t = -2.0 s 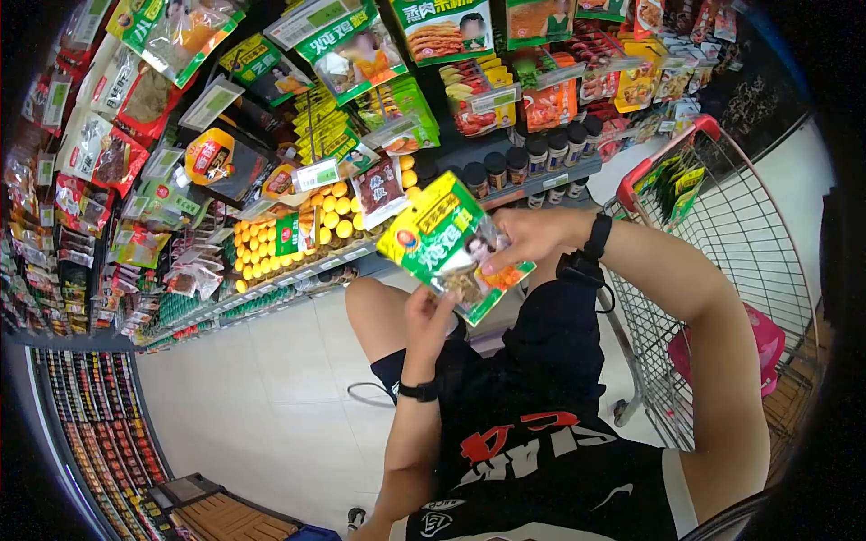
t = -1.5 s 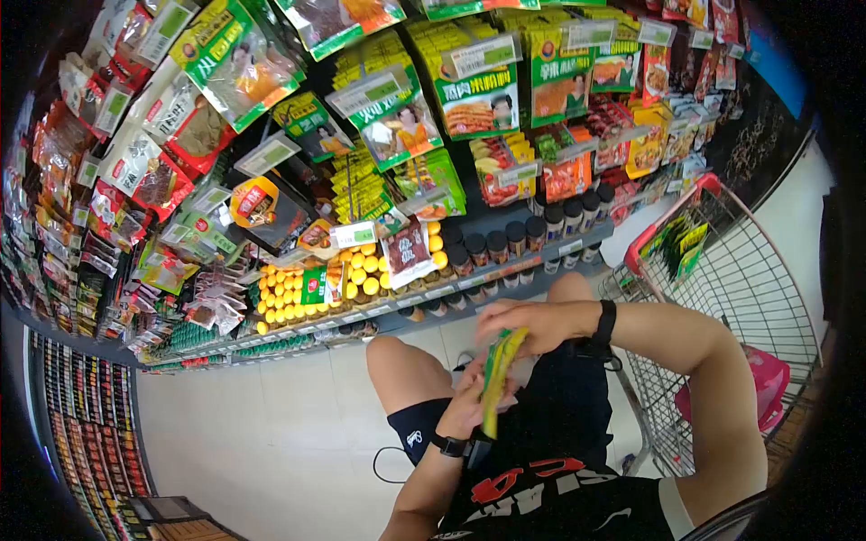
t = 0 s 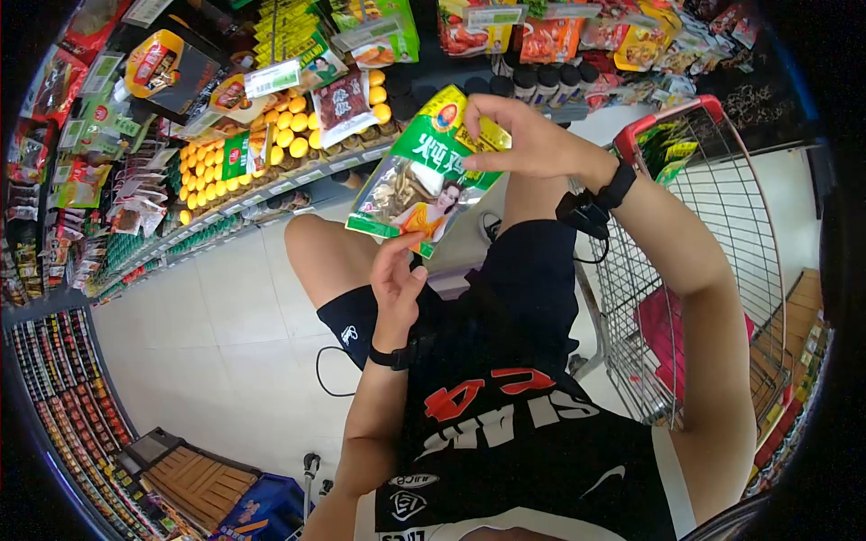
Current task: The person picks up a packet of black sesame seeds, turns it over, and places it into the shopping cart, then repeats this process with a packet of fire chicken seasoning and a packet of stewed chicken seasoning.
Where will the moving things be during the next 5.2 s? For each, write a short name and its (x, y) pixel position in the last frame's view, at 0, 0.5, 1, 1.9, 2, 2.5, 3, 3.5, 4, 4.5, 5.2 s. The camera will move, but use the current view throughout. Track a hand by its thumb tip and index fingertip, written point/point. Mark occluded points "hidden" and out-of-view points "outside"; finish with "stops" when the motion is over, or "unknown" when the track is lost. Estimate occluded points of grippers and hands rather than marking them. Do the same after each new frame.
green and yellow stewed chicken seasoning packet: (428, 173) (449, 186) (454, 186) (453, 190) (445, 172) (432, 179) (594, 23) (691, 163) (663, 160) stops
left hand: (424, 265)/(413, 231) (451, 266)/(448, 232) (454, 273)/(451, 230) (444, 278)/(447, 231) (442, 268)/(439, 225) (435, 262)/(426, 227) (406, 241)/(407, 233) (434, 238)/(438, 234) (426, 237)/(429, 235) (433, 236)/(436, 234) (434, 236)/(437, 236)
right hand: (471, 163)/(476, 139) (474, 191)/(444, 130) (482, 184)/(463, 152) (475, 163)/(463, 132) (475, 142)/(461, 120) (478, 137)/(470, 138) (674, 4)/outside (737, 141)/(729, 134) (657, 149)/(657, 150) (659, 154)/(661, 158) (658, 162)/(667, 149)

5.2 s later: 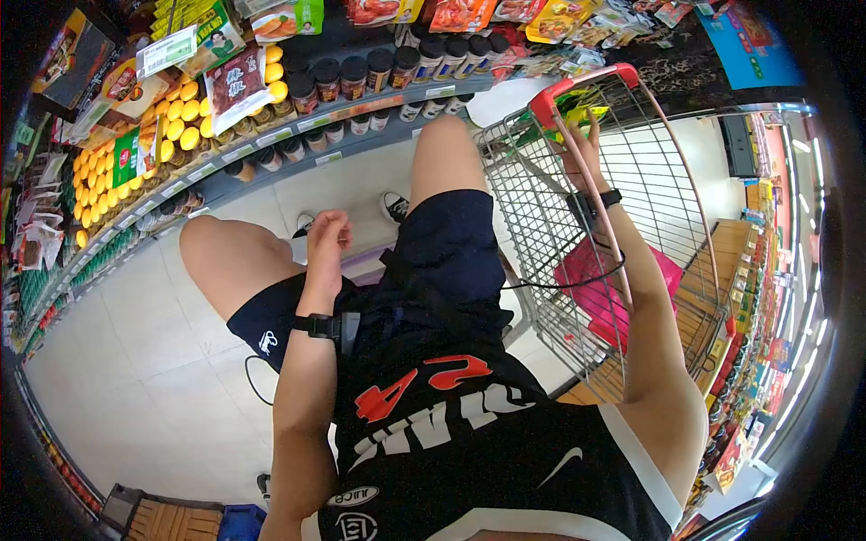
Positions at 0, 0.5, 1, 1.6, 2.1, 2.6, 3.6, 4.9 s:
green and yellow stewed chicken seasoning packet: (578, 119) (583, 119) (583, 118) (577, 111) (573, 100) (574, 98) (582, 124) (582, 124)
left hand: (341, 218)/(345, 217) (346, 219)/(350, 220) (348, 221)/(351, 222) (348, 222)/(351, 223) (352, 222)/(356, 225) (353, 224)/(356, 225) (356, 224)/(358, 227) outside
right hand: (573, 125)/(582, 113) (566, 109)/(529, 115) (574, 114)/(531, 112) (563, 107)/(539, 119) (569, 104)/(555, 115) (568, 107)/(563, 111) (584, 83)/(588, 94) (392, 135)/(393, 127)

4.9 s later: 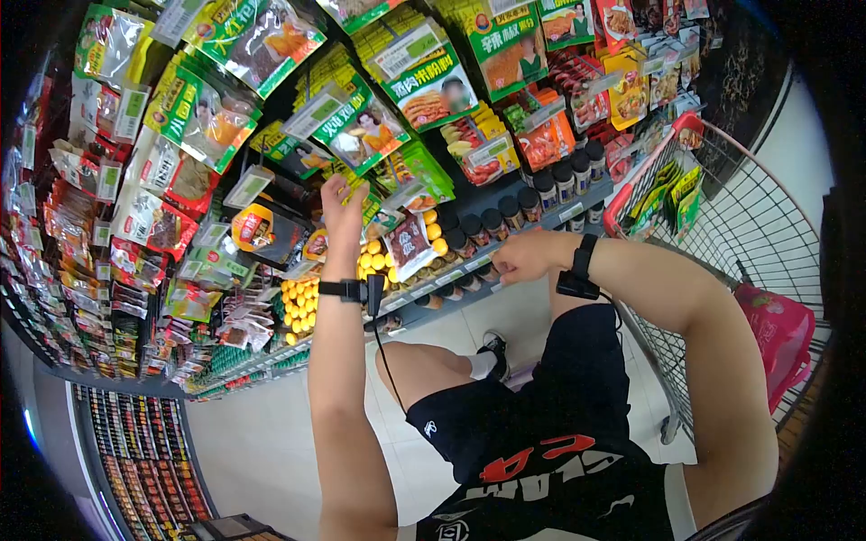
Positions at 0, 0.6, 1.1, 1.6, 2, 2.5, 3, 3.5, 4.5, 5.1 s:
green and yellow stewed chicken seasoning packet: (360, 128) (367, 130) (383, 212) (464, 290) (460, 303) (472, 319) (476, 325) (480, 332) stops
left hand: (363, 186)/(346, 179) (365, 152)/(362, 144) (376, 247)/(373, 231) (468, 324)/(470, 315) (472, 344)/(480, 346) (486, 345)/(497, 350) (494, 349)/(492, 333) (486, 344)/(487, 333) (457, 343)/(466, 331) (460, 344)/(471, 336)
right hand: (506, 282)/(509, 274) (509, 284)/(512, 274) (497, 281)/(497, 274) (486, 308)/(482, 293) (466, 288)/(469, 291) (484, 308)/(490, 307) (487, 323)/(483, 317) (484, 330)/(493, 322) (493, 311)/(505, 307) (491, 299)/(503, 303)

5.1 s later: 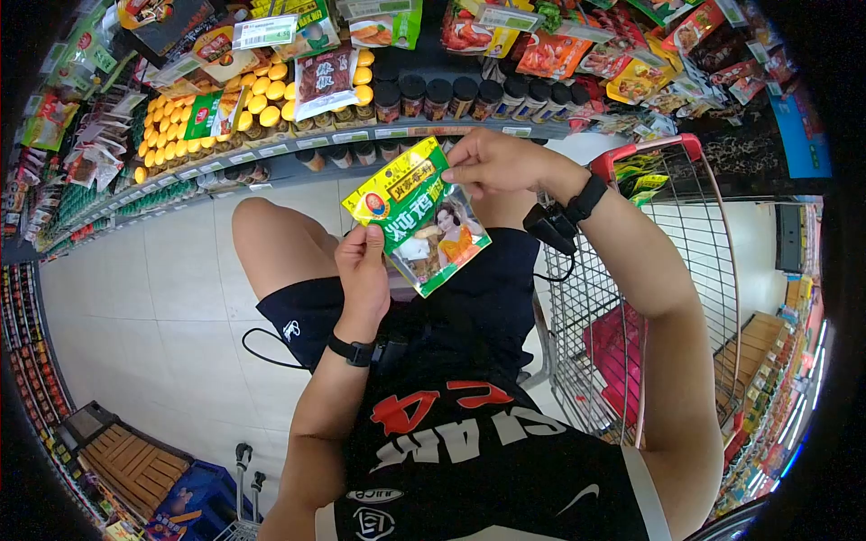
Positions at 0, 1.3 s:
left hand: (374, 224)/(390, 218) (352, 217)/(374, 202)
right hand: (445, 179)/(456, 190) (440, 168)/(438, 184)

